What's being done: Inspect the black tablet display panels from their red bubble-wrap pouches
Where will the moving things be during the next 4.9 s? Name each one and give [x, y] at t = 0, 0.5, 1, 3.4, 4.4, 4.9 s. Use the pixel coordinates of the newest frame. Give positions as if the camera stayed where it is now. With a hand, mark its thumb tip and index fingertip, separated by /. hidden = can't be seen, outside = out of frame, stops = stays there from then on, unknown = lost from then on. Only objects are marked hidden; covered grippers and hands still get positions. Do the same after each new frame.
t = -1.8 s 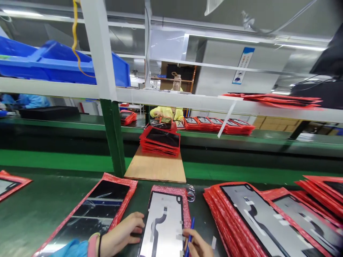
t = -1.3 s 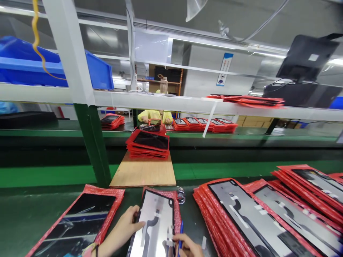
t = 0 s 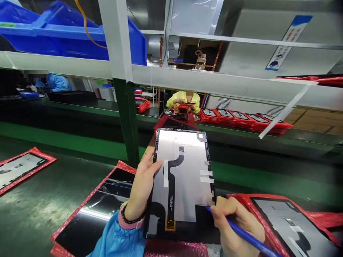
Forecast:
black tablet display panel: [182, 184] [178, 181] [181, 179] [211, 179] [184, 169] [179, 172]
blue pen: [244, 234] [231, 225] [276, 229] [278, 224] [250, 234] [256, 242]
left hand: [165, 156]/[163, 147] [161, 156]/[158, 146] [162, 156]/[159, 144] [210, 243]/[217, 240] [144, 158]/[148, 157] [139, 154]/[141, 159]
right hand: [210, 202]/[217, 222] [204, 195]/[217, 226] [252, 196]/[235, 194] [245, 198]/[232, 184] [220, 211]/[213, 180] [209, 210]/[206, 194]

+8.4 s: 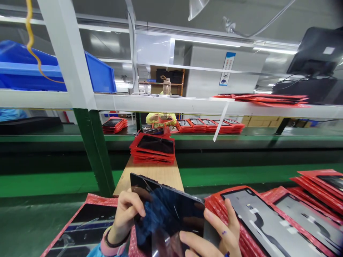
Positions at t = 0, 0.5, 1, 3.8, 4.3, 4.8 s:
black tablet display panel: [169, 220] [170, 222] [170, 220] [183, 230] [185, 230] hidden
blue pen: hidden hidden [238, 251] [222, 199] [215, 198] hidden
left hand: [141, 207]/[144, 216] [143, 207]/[146, 218] [144, 205]/[149, 214] [150, 184]/[145, 165] [149, 184]/[146, 164] [135, 207]/[141, 202]

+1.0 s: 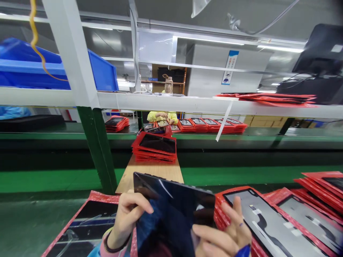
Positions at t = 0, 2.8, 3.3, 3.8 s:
black tablet display panel: [173, 218] [186, 229] [187, 230] hidden
blue pen: [243, 252] [225, 200] [218, 198] hidden
left hand: [147, 204]/[152, 213] [153, 183]/[148, 163] [152, 182]/[149, 163] [138, 205]/[143, 200]
right hand: [199, 235]/[197, 249] [197, 181]/[204, 179] [192, 183]/[200, 175] unknown

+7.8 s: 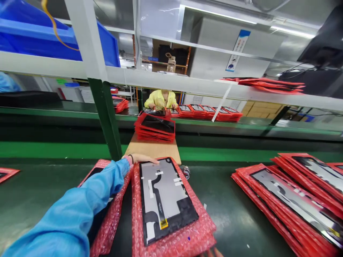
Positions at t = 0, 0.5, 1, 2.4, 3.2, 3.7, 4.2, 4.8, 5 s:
black tablet display panel: [164, 196] [165, 193] [166, 190] [166, 188] [191, 151] [184, 141] [184, 141] [167, 141] [159, 135]
blue pen: hidden [201, 201] [201, 208] [203, 189] [229, 163] [212, 170] [209, 174] [205, 179] [193, 177]
stack of red bubble-wrap pouches: [169, 218] [166, 203] [167, 204] [165, 198] stops
left hand: [156, 156]/[157, 159] [141, 206]/[141, 191] [139, 198]/[140, 186] [153, 176]/[146, 179] [163, 161]/[179, 154] [181, 179]/[185, 181] [160, 149]/[160, 153] [135, 138]/[138, 137] [131, 137]/[133, 137]

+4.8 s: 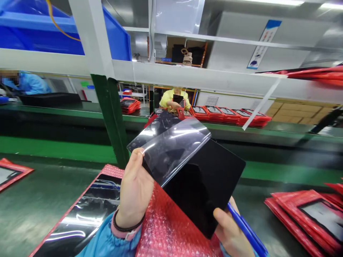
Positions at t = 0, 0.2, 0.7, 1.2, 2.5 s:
black tablet display panel: [188, 170] [178, 163] [179, 163] [167, 185] [177, 195]
blue pen: [245, 228] [229, 228] [235, 234] [251, 248] [263, 243]
left hand: [140, 151]/[144, 150] [135, 150]/[138, 150] [135, 148]/[138, 146] [127, 150]/[124, 154] [148, 161]/[146, 171]
right hand: [215, 206]/[206, 179] [201, 228]/[194, 180] [206, 224]/[195, 187] [213, 225]/[208, 200] [220, 211]/[210, 201]

